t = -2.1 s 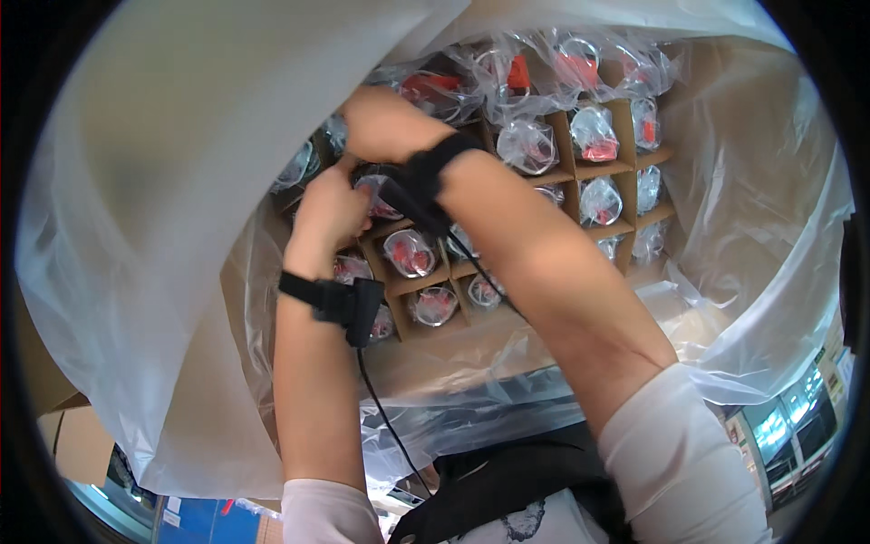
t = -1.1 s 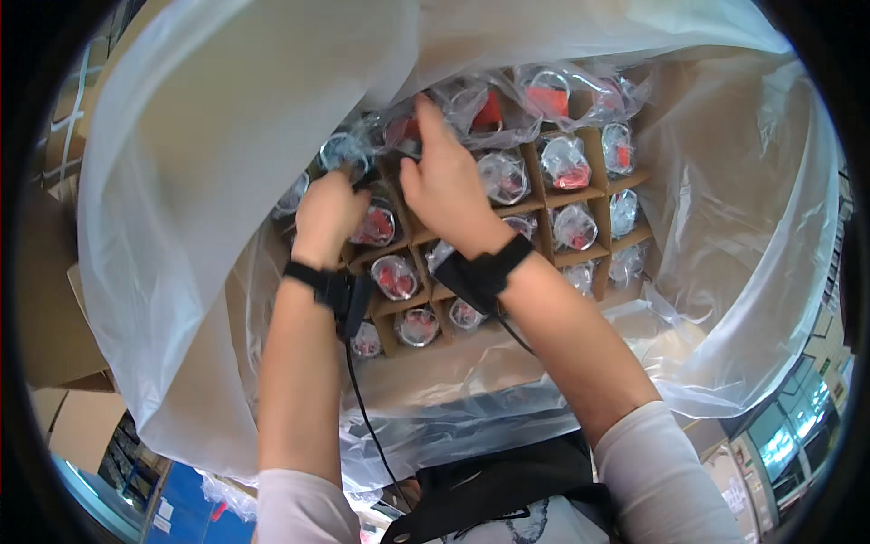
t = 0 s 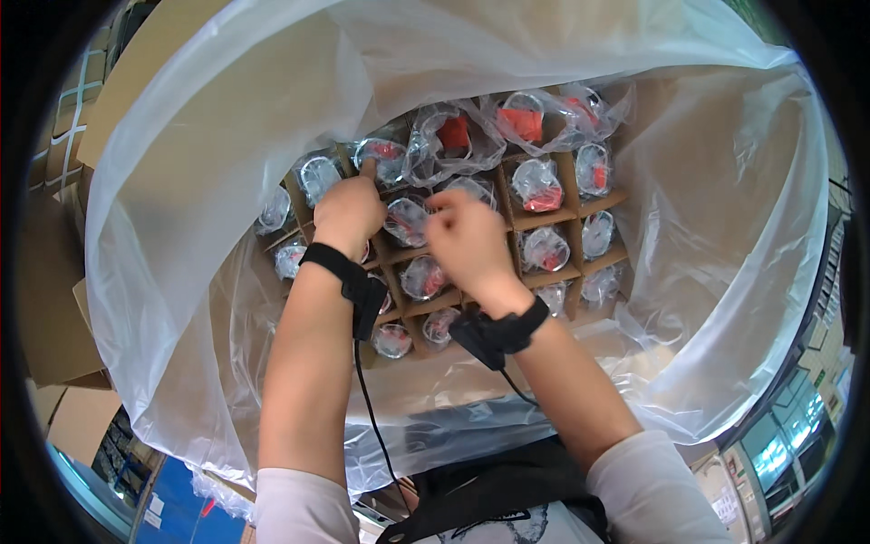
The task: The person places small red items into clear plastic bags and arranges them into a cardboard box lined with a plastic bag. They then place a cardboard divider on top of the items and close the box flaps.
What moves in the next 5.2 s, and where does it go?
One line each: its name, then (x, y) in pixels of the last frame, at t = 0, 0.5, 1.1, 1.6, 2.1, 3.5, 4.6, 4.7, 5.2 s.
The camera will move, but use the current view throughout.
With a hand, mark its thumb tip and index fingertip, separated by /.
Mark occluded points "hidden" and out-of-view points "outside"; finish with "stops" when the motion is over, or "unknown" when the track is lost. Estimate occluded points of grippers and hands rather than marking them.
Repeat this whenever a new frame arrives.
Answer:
left hand: (371, 202)/(370, 166) (445, 184)/(439, 168) (435, 184)/(431, 152) (518, 171)/(514, 137) (509, 165)/(500, 122) (586, 238)/(592, 201) (509, 435)/(505, 405) (503, 440)/(499, 410) (409, 443)/(375, 467)
right hand: (434, 213)/(441, 191) (466, 142)/(462, 126) (485, 178)/(483, 153) (525, 122)/(528, 115) (516, 145)/(511, 141) (583, 159)/(573, 131) (593, 152)/(585, 144) (585, 156)/(574, 146) (541, 248)/(534, 219)

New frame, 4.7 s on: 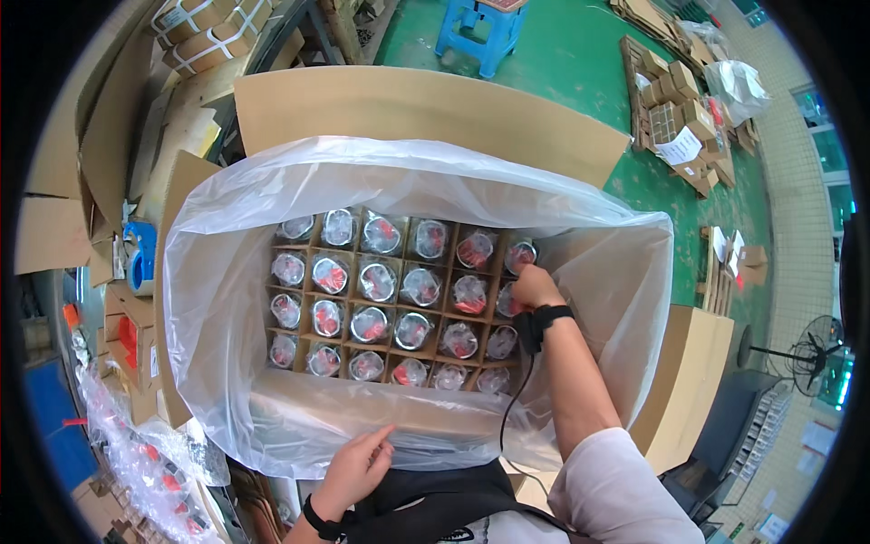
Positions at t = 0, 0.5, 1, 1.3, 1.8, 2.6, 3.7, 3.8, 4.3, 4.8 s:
large clear plastic box liner: (411, 306) (411, 306) (411, 306) (411, 306) (411, 306) (411, 306) (388, 329) (371, 350) (364, 353) (387, 292)
flat cardboard sheet: hidden hidden (52, 163) hidden (106, 85) hidden hidden hidden (337, 422) (345, 376)
left hand: (388, 451)/(392, 426) (304, 441)/(266, 448) (175, 424)/(171, 429) (79, 216)/(65, 198) (117, 144)/(113, 122) unknown
right hand: (519, 286)/(515, 279) (461, 328)/(464, 308) (445, 513)/(444, 502) outside outside outside unknown

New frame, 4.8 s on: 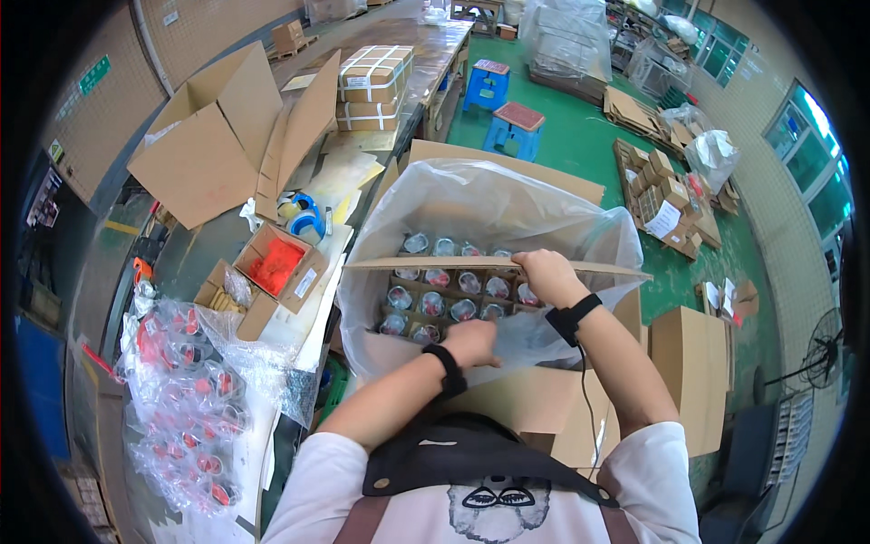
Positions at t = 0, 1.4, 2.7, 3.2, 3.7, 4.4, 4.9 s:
large clear plastic box liner: (483, 279) (507, 314) (494, 301) (467, 282) (463, 268) (485, 273) (485, 273)
flat cardboard sheet: (492, 267) (511, 295) (478, 266) (475, 292) (482, 298) (459, 248) (459, 248)
cardboard grid divider: (272, 166) (272, 166) (272, 166) (272, 166) (272, 166) (287, 148) (272, 155)
left hand: (499, 368)/(482, 337) (547, 358)/(564, 330) (359, 332)/(349, 332) (324, 286)/(327, 305) (326, 284)/(325, 296) (295, 178)/(272, 187) (272, 174)/(276, 174)
right hand: (527, 272)/(518, 265) (588, 368)/(598, 382) (455, 305)/(446, 300) (419, 332)/(416, 302) (474, 311)/(484, 312) (584, 353)/(588, 346) (530, 288)/(531, 278)

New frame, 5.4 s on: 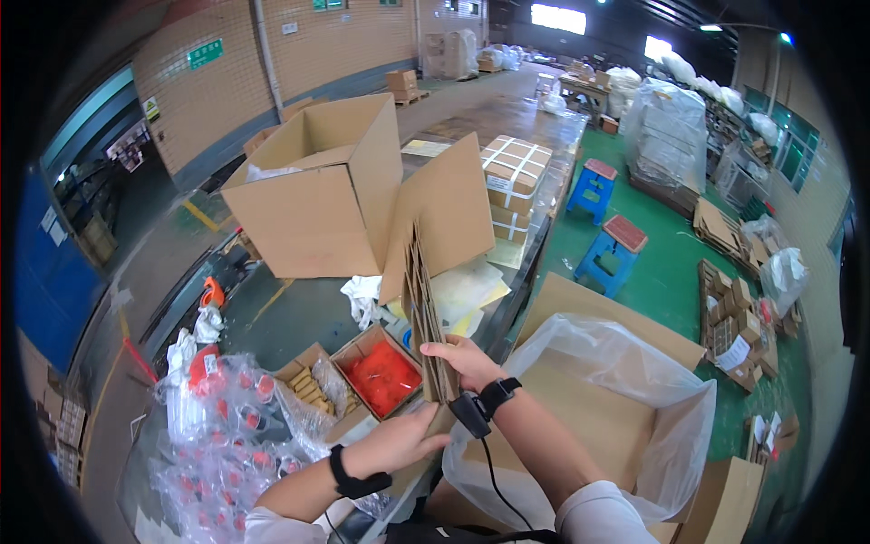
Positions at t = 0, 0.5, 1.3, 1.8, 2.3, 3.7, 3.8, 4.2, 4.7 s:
large clear plastic box liner: (591, 415) (591, 415) (591, 415) (591, 415) (591, 415) (592, 453) (593, 454) (600, 452) (600, 445)
cardboard grid divider: (427, 320) (552, 306) (638, 462) (663, 472) (590, 446) (601, 442) (599, 443) (594, 442) (584, 438)
left hand: (447, 435)/(434, 422) (517, 184)/(557, 199) (527, 464)/(522, 471) (549, 497)/(549, 517) (507, 431)/(499, 446) outside outside outside outside
right hand: (425, 347)/(429, 341) (600, 442)/(600, 331) (699, 429)/(691, 440) (735, 440)/(725, 463) (633, 434)/(623, 455) (625, 487)/(623, 488) (626, 484)/(625, 484) (622, 490)/(627, 482) (603, 491)/(598, 488)

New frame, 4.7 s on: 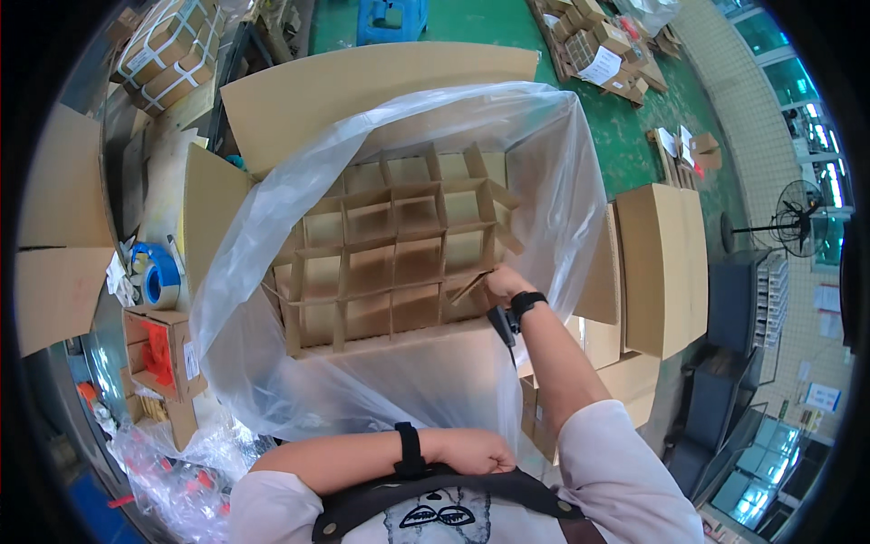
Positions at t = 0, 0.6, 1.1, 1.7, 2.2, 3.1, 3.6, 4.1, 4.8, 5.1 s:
large clear plastic box liner: (401, 265) (409, 284) (349, 218) (352, 270) (196, 437) stops
cardboard grid divider: (393, 249) outside stops
bagged metal part with red tag: hidden hidden hidden hidden (221, 515) (247, 524) (245, 522) outside (246, 531) (252, 524)
left hand: (491, 469)/(487, 468) (409, 321)/(397, 323) (208, 265)/(185, 218) (202, 411)/(202, 407) (294, 509)/(296, 508) (267, 531)/(268, 521) (256, 520)/(251, 516) outside/(234, 541) (255, 530)/(247, 529) (249, 526)/(246, 521)
right hand: (489, 279)/(482, 274) (539, 318)/(539, 297) (363, 219)/(359, 165) (484, 473)/(449, 465) (442, 523)/(413, 518) (265, 517)/(233, 511) (244, 513)/(228, 511) outside (251, 520)/(251, 519) (261, 503)/(261, 500)

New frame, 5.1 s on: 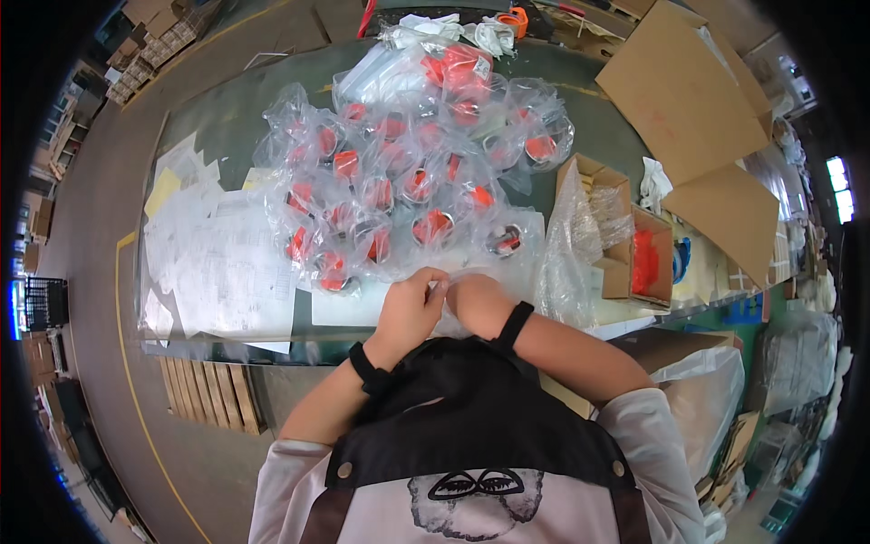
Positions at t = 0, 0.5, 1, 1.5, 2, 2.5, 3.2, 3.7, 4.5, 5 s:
bagged metal part with red tag: (446, 294) (452, 294) (450, 286) (453, 287) (533, 282) (533, 282) (533, 282) (533, 282) hidden hidden
bagged metal part with red tag: (506, 239) (506, 239) (506, 239) (506, 239) (504, 243) (446, 298) (503, 284) (515, 289) (515, 289) hidden
bagged metal part with red tag: (480, 197) (480, 197) (480, 197) (480, 197) (480, 197) (480, 197) (480, 197) (496, 251) (526, 230) (534, 227)
bagged metal part with red tag: (432, 226) (432, 226) (432, 226) (432, 226) (432, 226) (432, 226) (432, 226) (432, 226) (432, 226) (461, 285)
left hand: (442, 288)/(442, 279) (444, 341)/(442, 281) (440, 300)/(435, 283) (444, 314)/(443, 299) (494, 264)/(490, 238) (440, 302)/(432, 300) (496, 316)/(488, 294) (475, 284)/(479, 253) (453, 272)/(444, 268) (424, 282)/(423, 267)
right hand: (460, 308)/(460, 306) (472, 300)/(467, 296) (462, 302)/(463, 291) (465, 309)/(464, 301) (518, 264)/(523, 234) (457, 305)/(454, 288) (499, 233)/(500, 220) (498, 252)/(501, 239) (521, 228)/(519, 227) (491, 289)/(495, 288)

